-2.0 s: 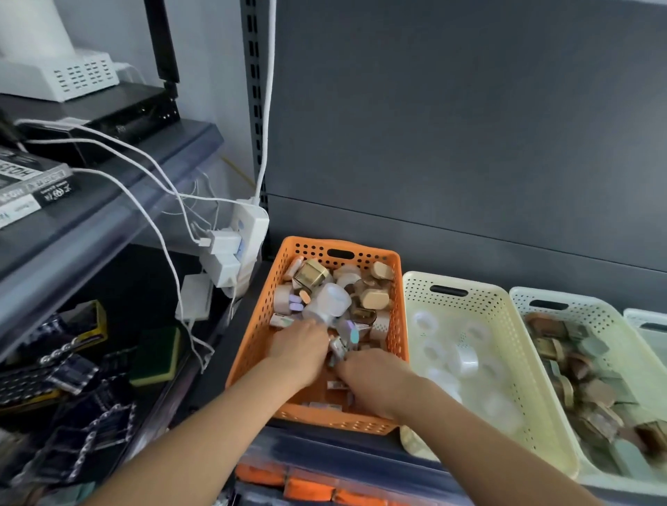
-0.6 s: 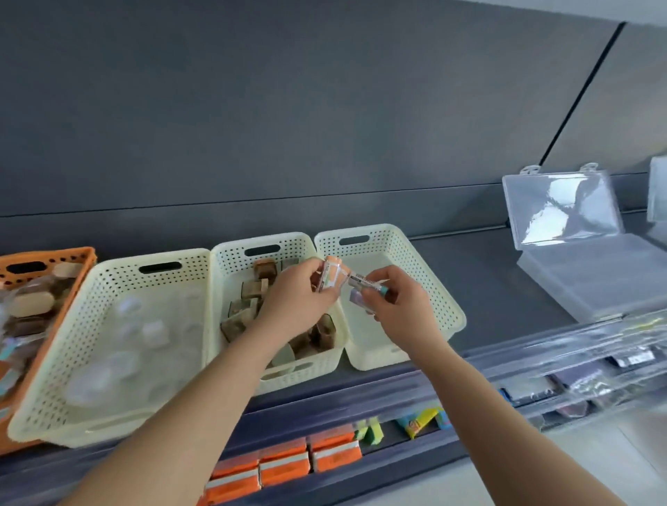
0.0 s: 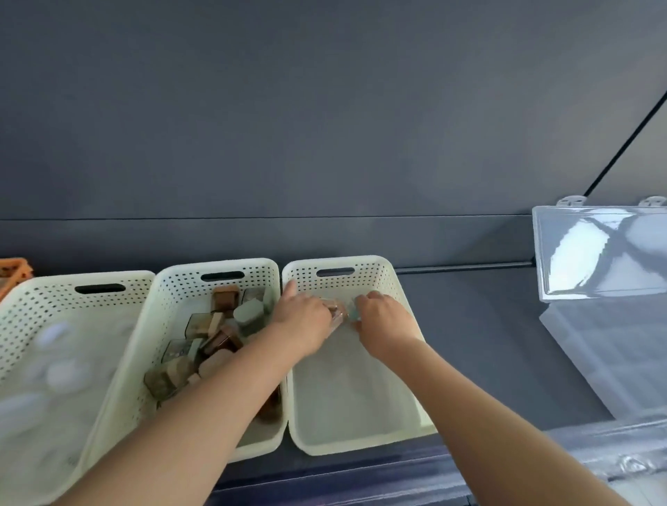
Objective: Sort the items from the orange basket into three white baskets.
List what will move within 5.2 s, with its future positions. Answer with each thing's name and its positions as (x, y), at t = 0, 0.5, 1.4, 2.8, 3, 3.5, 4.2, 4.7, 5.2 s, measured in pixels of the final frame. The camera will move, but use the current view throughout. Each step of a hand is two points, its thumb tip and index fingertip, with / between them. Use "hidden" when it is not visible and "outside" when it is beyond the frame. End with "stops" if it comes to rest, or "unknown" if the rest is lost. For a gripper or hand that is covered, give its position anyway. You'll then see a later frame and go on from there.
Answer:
bunch of pastel pencil lead cases: hidden hidden hidden outside outside outside (142, 341) (351, 334) (342, 325)
bunch of teal-capped pencil lead cases: hidden hidden hidden hidden hidden outside (188, 357) (376, 344) (357, 349)
left hand: (318, 316)/(322, 314) (300, 318)/(300, 304) outside outside outside outside (143, 355)/(149, 329) (346, 339)/(348, 332) (332, 367)/(331, 350)
right hand: (358, 317)/(358, 305) (341, 319)/(336, 304) outside outside outside outside (177, 343)/(180, 337) (371, 344)/(369, 336) (361, 363)/(354, 319)

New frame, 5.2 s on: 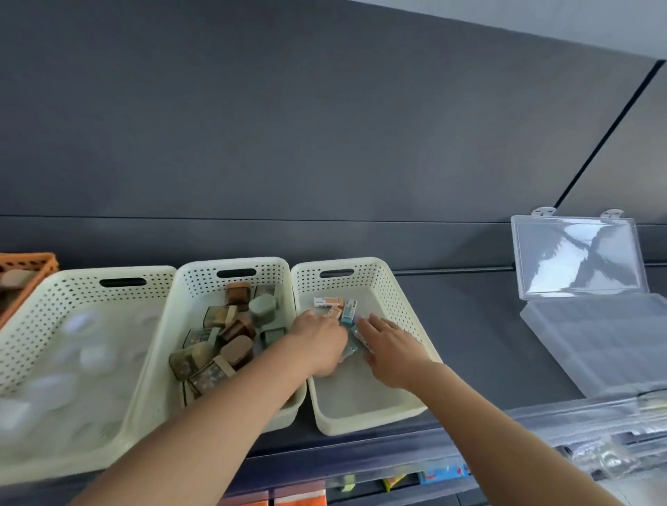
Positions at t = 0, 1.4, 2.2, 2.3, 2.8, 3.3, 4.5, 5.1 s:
clear tape roll: outside outside outside outside (13, 302) hidden hidden hidden
clear tape roll: outside outside outside outside (70, 295) (105, 319) hidden hidden
olive-brown pencil sharpener: outside outside outside outside outside outside outside (185, 295)
tan-lidded pencil sharpener: outside outside outside outside outside outside outside (221, 309)
left hand: (338, 352)/(337, 339) outside outside outside outside/(12, 277) (41, 322)/(74, 276) outside (175, 300)/(196, 267)
right hand: (364, 350)/(357, 311) outside outside outside (58, 306)/(69, 288) (111, 319)/(116, 299) outside (202, 313)/(222, 283)

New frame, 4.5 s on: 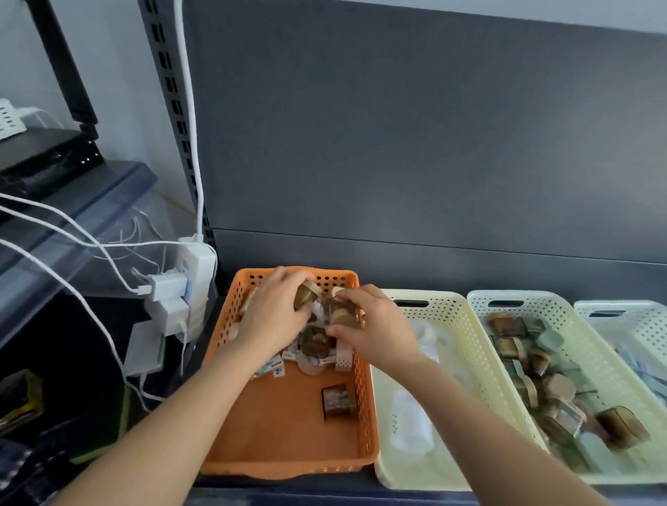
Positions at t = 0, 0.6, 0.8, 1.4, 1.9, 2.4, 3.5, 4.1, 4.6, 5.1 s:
olive-brown pencil sharpener: (305, 295) (526, 329) (526, 329) hidden hidden hidden hidden hidden hidden hidden
tan-lidded pencil sharpener: (345, 312) (551, 346) (561, 353) hidden hidden hidden hidden hidden hidden hidden
dark brown square pencil sharpener: (339, 402) (339, 402) (339, 402) (339, 402) (339, 402) (339, 398) (558, 411) hidden hidden hidden
dark brown rounded pencil sharpener: (316, 342) (316, 342) (316, 342) (316, 342) (319, 342) (322, 329) (586, 401) hidden hidden hidden
left hand: (312, 300)/(314, 272) (523, 334)/(537, 303) (506, 350)/(534, 319) (455, 331)/(450, 325) (283, 353)/(287, 328) (337, 426)/(336, 384) (568, 418)/(562, 367) (489, 382)/(489, 349) (282, 361)/(286, 341) (257, 336)/(265, 328)
right hand: (328, 328)/(335, 293) (537, 348)/(544, 319) (561, 359)/(551, 334) (506, 339)/(498, 320) (331, 356)/(325, 328) (315, 340)/(314, 318) (611, 412)/(592, 394) (527, 382)/(515, 360) (338, 366)/(341, 356) (309, 342)/(306, 333)

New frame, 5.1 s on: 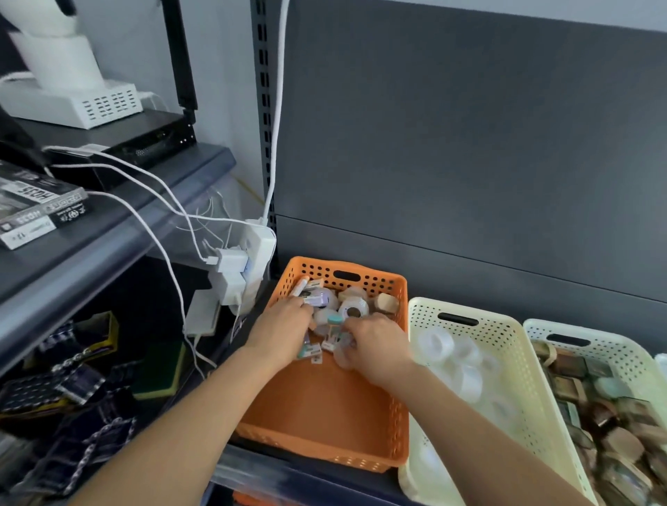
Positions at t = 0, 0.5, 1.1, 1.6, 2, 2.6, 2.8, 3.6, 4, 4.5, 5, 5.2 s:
bunch of purple pencil lead cases: hidden (308, 324) (435, 306) outside outside outside hidden hidden hidden hidden hidden hidden
pair of teal-capped pencil lead cases: (335, 321) (338, 327) (459, 304) outside outside hidden hidden hidden hidden hidden hidden hidden
bunch of white-labelled pencil lead cases: hidden hidden (276, 344) (276, 344) (276, 344) (276, 344) (276, 344) (307, 355) (305, 359) (302, 365) (349, 320) (422, 324)
bunch of teal and white pencil lead cases: hidden hidden hidden hidden hidden hidden hidden (334, 349) (317, 354) (320, 361) (379, 338) (470, 349)
left hand: (301, 321)/(309, 315) (312, 319)/(310, 322) (418, 292)/(421, 293) outside outside outside (655, 407)/(636, 391) (292, 359)/(310, 345) (295, 387)/(296, 362) (313, 381)/(303, 369) (368, 332)/(374, 327) (458, 342)/(460, 338)
right hand: (349, 336)/(347, 327) (333, 332)/(330, 320) (454, 302)/(463, 304) outside outside outside outside (343, 363)/(341, 363) (334, 340)/(333, 337) (316, 366)/(318, 351) (374, 322)/(367, 308) (459, 332)/(454, 324)

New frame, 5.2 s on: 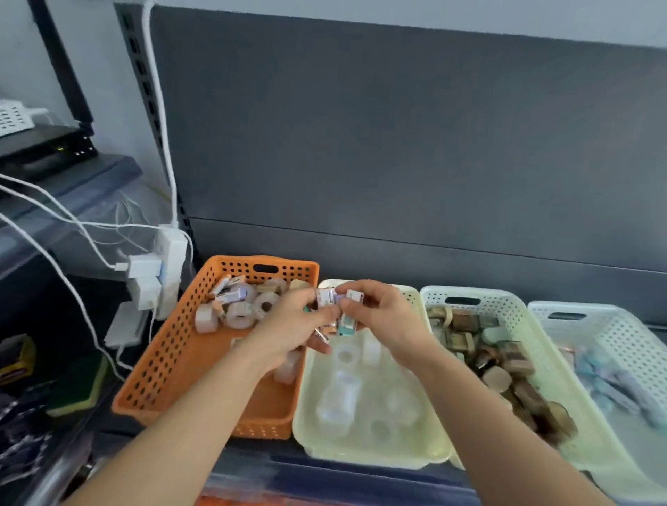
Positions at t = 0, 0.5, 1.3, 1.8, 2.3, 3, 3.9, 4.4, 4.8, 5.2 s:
bunch of white-labelled pencil lead cases: (325, 302) outside (666, 412) hidden hidden hidden hidden hidden hidden hidden
bunch of teal and white pencil lead cases: (349, 313) outside (621, 413) hidden hidden hidden hidden hidden hidden hidden
clear tape roll: (262, 354) (262, 354) (262, 354) (262, 354) (262, 354) (251, 339) (349, 366) hidden hidden hidden
clear tape roll: (288, 367) (288, 367) (288, 367) (288, 367) (288, 367) (275, 375) (381, 356) hidden hidden hidden
clear tape roll: (240, 314) (240, 314) (240, 314) (240, 314) (240, 314) (240, 314) (240, 314) (240, 314) (245, 314) (270, 289)
clear tape roll: (267, 306) (267, 306) (267, 306) (267, 306) (267, 306) (267, 306) (267, 306) (267, 306) (263, 313) (300, 278)
left hand: (340, 309)/(343, 305) (648, 371)/(634, 377) (615, 408)/(613, 389) (379, 350)/(377, 340) (241, 366)/(259, 351) (238, 339)/(252, 329) (351, 363)/(353, 340) (227, 327)/(241, 299) (236, 310)/(250, 300) (278, 292)/(278, 277)
right hand: (338, 300)/(334, 293) (645, 367)/(643, 358) (629, 407)/(614, 397) (446, 350)/(432, 329) (273, 331)/(268, 322) (266, 381)/(272, 365) (372, 362)/(371, 342) (274, 318)/(277, 307) (265, 305)/(263, 289) (287, 281)/(303, 272)

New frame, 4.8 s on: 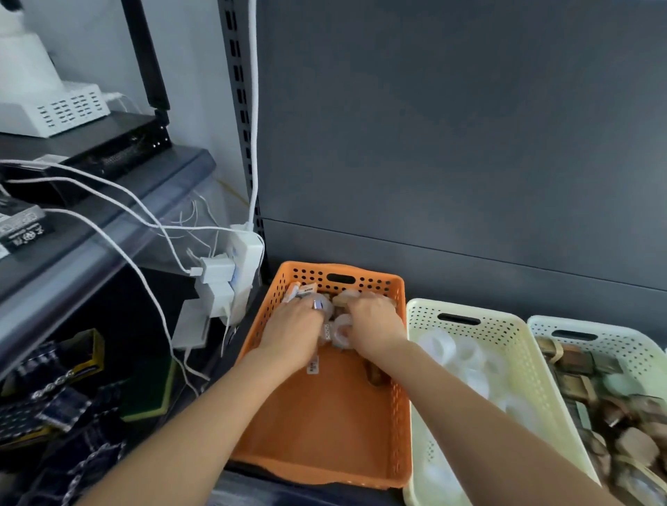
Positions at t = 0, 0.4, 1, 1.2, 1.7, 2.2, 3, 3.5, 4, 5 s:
clear tape roll: (324, 331) (364, 311) (458, 387) (449, 402) hidden hidden hidden hidden hidden hidden
clear tape roll: (343, 331) (404, 304) (496, 377) (479, 370) hidden hidden hidden hidden hidden hidden
purple-capped pencil lead case: (309, 309) (309, 309) (309, 309) (309, 309) (309, 309) (309, 309) (308, 311) (308, 313) (283, 336) (323, 293)
orange-capped pencil lead case: hidden hidden (316, 342) (316, 342) hidden hidden hidden hidden hidden (297, 333)
left hand: (316, 326)/(331, 316) (375, 317)/(375, 298) (452, 379)/(457, 363) (424, 370)/(434, 353) (293, 329)/(303, 313) (296, 309)/(298, 301) (293, 324)/(296, 317) (305, 334)/(297, 300) (270, 372)/(284, 371) (298, 334)/(311, 312)
right hand: (347, 323)/(343, 302) (390, 307)/(408, 297) (495, 383)/(489, 354) (475, 374)/(468, 353) (349, 337)/(345, 320) (317, 307)/(312, 300) (304, 311)/(312, 304) (309, 320)/(298, 300) (286, 330)/(290, 330) (309, 300)/(304, 287)

